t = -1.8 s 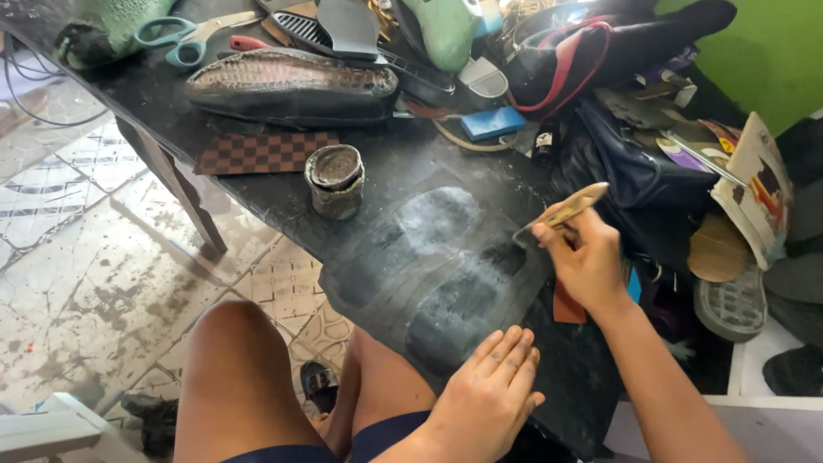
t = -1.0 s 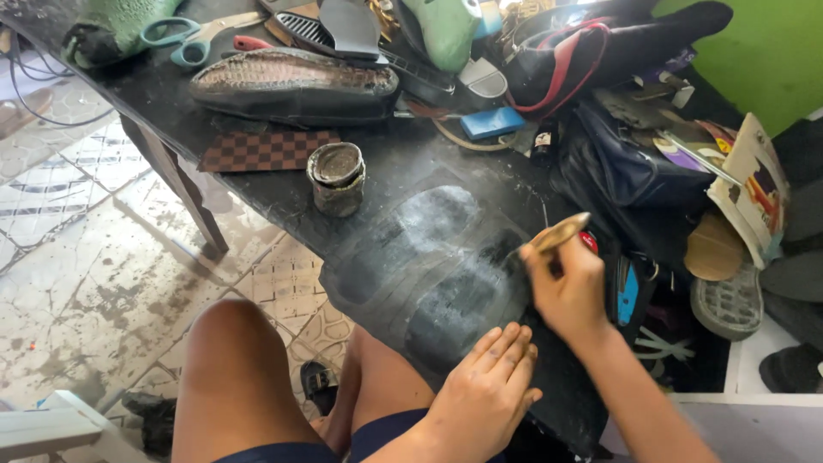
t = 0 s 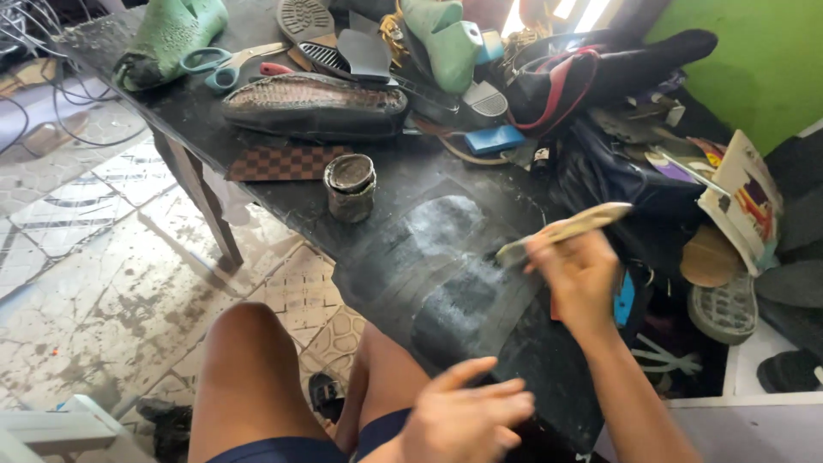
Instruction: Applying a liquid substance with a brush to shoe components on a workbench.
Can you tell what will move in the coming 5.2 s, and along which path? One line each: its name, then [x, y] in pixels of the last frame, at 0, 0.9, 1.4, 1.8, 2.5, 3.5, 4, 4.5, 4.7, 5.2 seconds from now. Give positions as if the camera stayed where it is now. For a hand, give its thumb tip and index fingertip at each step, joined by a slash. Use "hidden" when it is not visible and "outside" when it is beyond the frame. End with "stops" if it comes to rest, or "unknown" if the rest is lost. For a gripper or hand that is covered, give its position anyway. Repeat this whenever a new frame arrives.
wooden-handled glue brush: [561, 231] [602, 208] [610, 205] [566, 222] [559, 241] [553, 232] [537, 226] [555, 214] [585, 213] [606, 215]
black leather sheet: [440, 271] [434, 281] [169, 328] [52, 70] [185, 71] [183, 69] [178, 61] stops
dark grey insole: [365, 53] [365, 53] [365, 53] [365, 53] [365, 53] [365, 53] [365, 53] [366, 64] outside [472, 271]
left hand: [487, 422]/[504, 387] [342, 299]/[370, 297] outside/[69, 239] outside [97, 85]/[91, 88] [140, 129]/[30, 74] [356, 83]/[349, 14] [338, 77]/[364, 55] [351, 71]/[393, 11] [451, 369]/[464, 296]
right hand: [537, 242]/[544, 234] [577, 204]/[587, 206] [579, 202]/[588, 206] [540, 223]/[542, 229] [540, 234]/[540, 246] [529, 231]/[535, 237] [512, 229]/[518, 225] [529, 216]/[537, 213] [562, 208]/[564, 209] [594, 205]/[586, 210]

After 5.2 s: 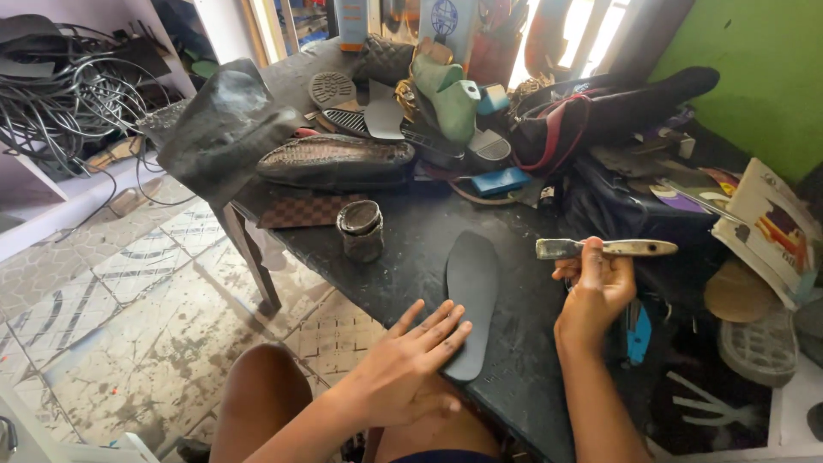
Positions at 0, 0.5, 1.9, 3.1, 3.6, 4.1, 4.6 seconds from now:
wooden-handled glue brush: [607, 248] [569, 249] [357, 199] [406, 151] [675, 100] [528, 269] [482, 303]
dark grey insole: [471, 304] [454, 306] [454, 306] [454, 306] [454, 306] [470, 307] [460, 318]
glue-crusted tin lid: [360, 215] [360, 215] [338, 197] [346, 200] [357, 214] stops
left hand: [453, 403]/[465, 329] [424, 379]/[455, 344] [323, 199]/[327, 209] [332, 207]/[330, 215] [368, 286]/[351, 268] [451, 372]/[458, 395] [436, 368]/[447, 398]
right hand: [594, 239]/[587, 244] [552, 247]/[553, 246] [349, 194]/[358, 185] [427, 136]/[418, 148] [718, 108]/[690, 117] [513, 276]/[514, 266] [471, 306]/[475, 299]

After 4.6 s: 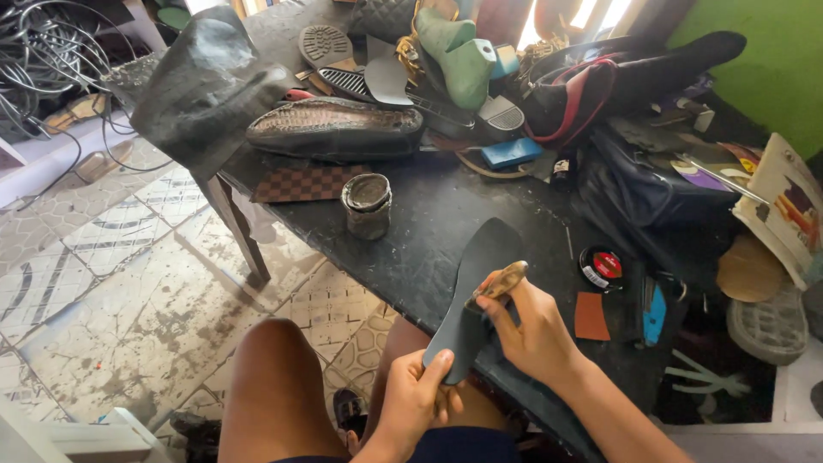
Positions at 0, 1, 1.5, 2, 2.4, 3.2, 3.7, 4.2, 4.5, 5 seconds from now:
wooden-handled glue brush: [498, 287] [528, 223] [509, 234] [513, 216] [505, 214] [521, 210] [514, 217] [504, 215] [504, 209] [469, 258]
dark grey insole: [471, 301] [474, 302] [469, 311] [470, 312] [470, 311] [474, 306] [473, 314] [471, 310] [471, 306] [461, 324]
right hand: [487, 290]/[491, 282] [502, 246]/[510, 239] [499, 238]/[506, 231] [496, 223]/[505, 216] [496, 218]/[506, 211] [502, 226]/[509, 216] [500, 227]/[507, 219] [490, 229]/[495, 218] [485, 233]/[491, 224] [473, 248]/[479, 240]

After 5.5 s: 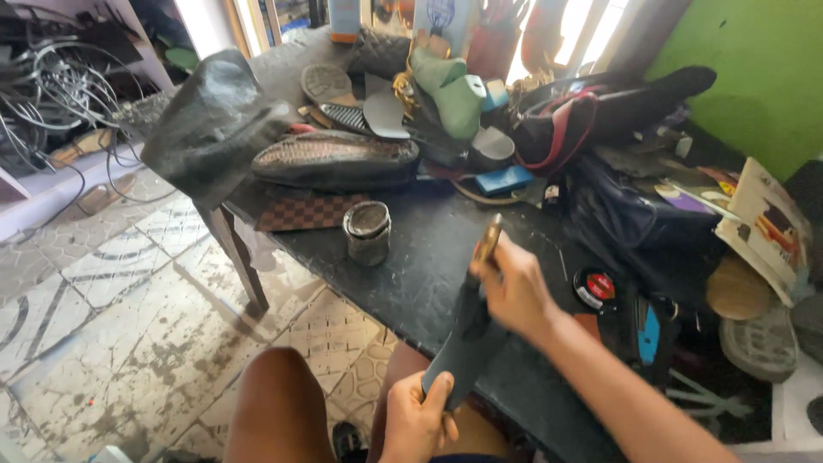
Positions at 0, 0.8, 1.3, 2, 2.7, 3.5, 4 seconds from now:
wooden-handled glue brush: [485, 250] [501, 277] [515, 274] [506, 262] [467, 280] [482, 143] [419, 148]
dark grey insole: [468, 338] [468, 331] [470, 328] [468, 328] [466, 342] [465, 306] [465, 306]
glue-crusted tin lid: [368, 216] [368, 216] [368, 216] [368, 216] [368, 216] [368, 216] [359, 200]
left hand: [447, 372]/[454, 395] [448, 370]/[453, 395] [448, 374]/[453, 400] [448, 371]/[453, 399] [451, 368]/[459, 391] [362, 290]/[358, 288] [349, 205]/[343, 203]
right hand: [478, 263]/[483, 256] [492, 285]/[498, 278] [493, 293]/[497, 289] [497, 271]/[504, 264] [464, 286]/[471, 274] [456, 152]/[469, 139] [411, 133]/[424, 126]

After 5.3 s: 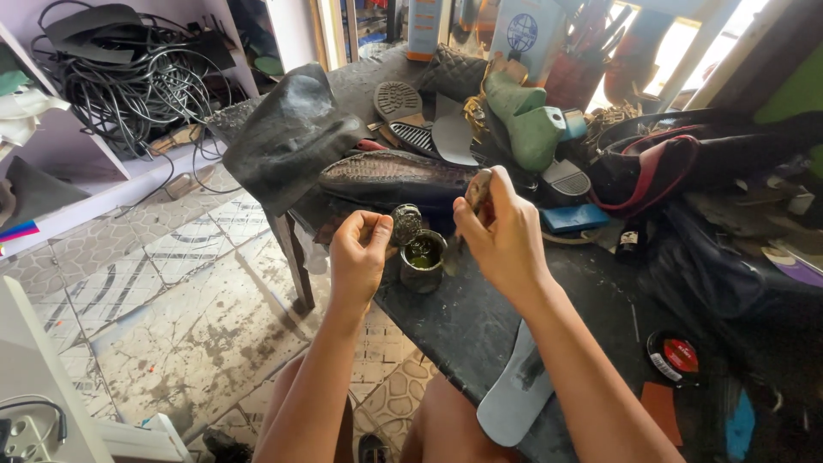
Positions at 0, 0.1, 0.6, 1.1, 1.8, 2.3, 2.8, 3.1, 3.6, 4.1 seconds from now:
wooden-handled glue brush: [475, 199] [467, 210] [629, 92] [799, 225] [639, 363] [599, 362] [574, 380] [602, 283] [606, 325] [607, 284]
glue-crusted tin lid: [405, 224] [406, 223] [420, 234] [429, 246] stops
left hand: [389, 216]/[391, 226] [391, 216]/[392, 226] [407, 233]/[401, 241] [419, 357]/[413, 342] [519, 422]/[497, 419] [559, 434]/[518, 356] [553, 430]/[511, 360] [551, 429]/[508, 360] [548, 426]/[511, 367] [546, 423]/[511, 367]
right hand: [456, 199]/[474, 198] [454, 201]/[472, 204] [665, 106]/[649, 103] outside [616, 368]/[622, 354] [584, 367]/[592, 351] [565, 377]/[575, 358] [587, 298]/[600, 284] [588, 334]/[603, 321] [590, 292]/[609, 274]

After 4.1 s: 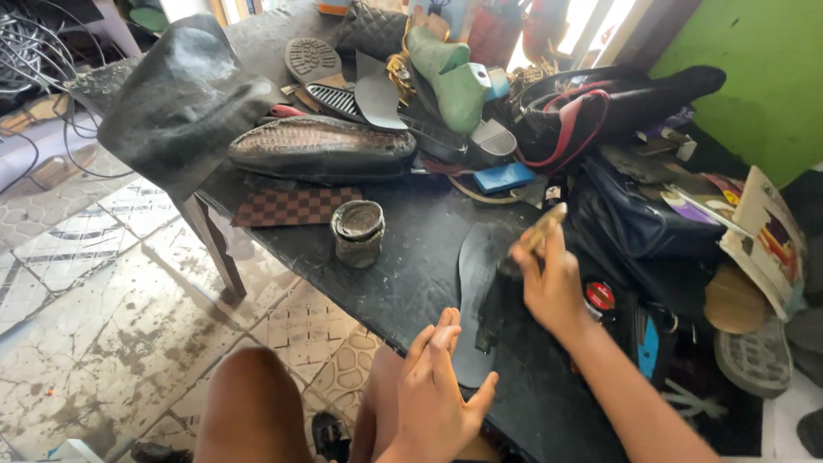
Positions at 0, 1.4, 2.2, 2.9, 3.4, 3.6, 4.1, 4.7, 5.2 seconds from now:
wooden-handled glue brush: [535, 237] [508, 326] [514, 328] [510, 222] [510, 202] [500, 219] [511, 253] [504, 226] [514, 196]
left hand: [489, 374]/[454, 328] [499, 387]/[450, 324] [498, 391]/[448, 320] [497, 385]/[450, 325] [496, 387]/[452, 330] [496, 385]/[452, 333] [494, 382]/[453, 338] [495, 385]/[453, 341] [496, 382]/[453, 348]
right hand: [520, 245]/[536, 227] [500, 328]/[510, 305] [499, 344]/[505, 327] [495, 242]/[506, 228] [488, 228]/[501, 215] [486, 228]/[499, 215] [499, 262]/[509, 243] [489, 251]/[499, 234] [500, 215]/[515, 197]

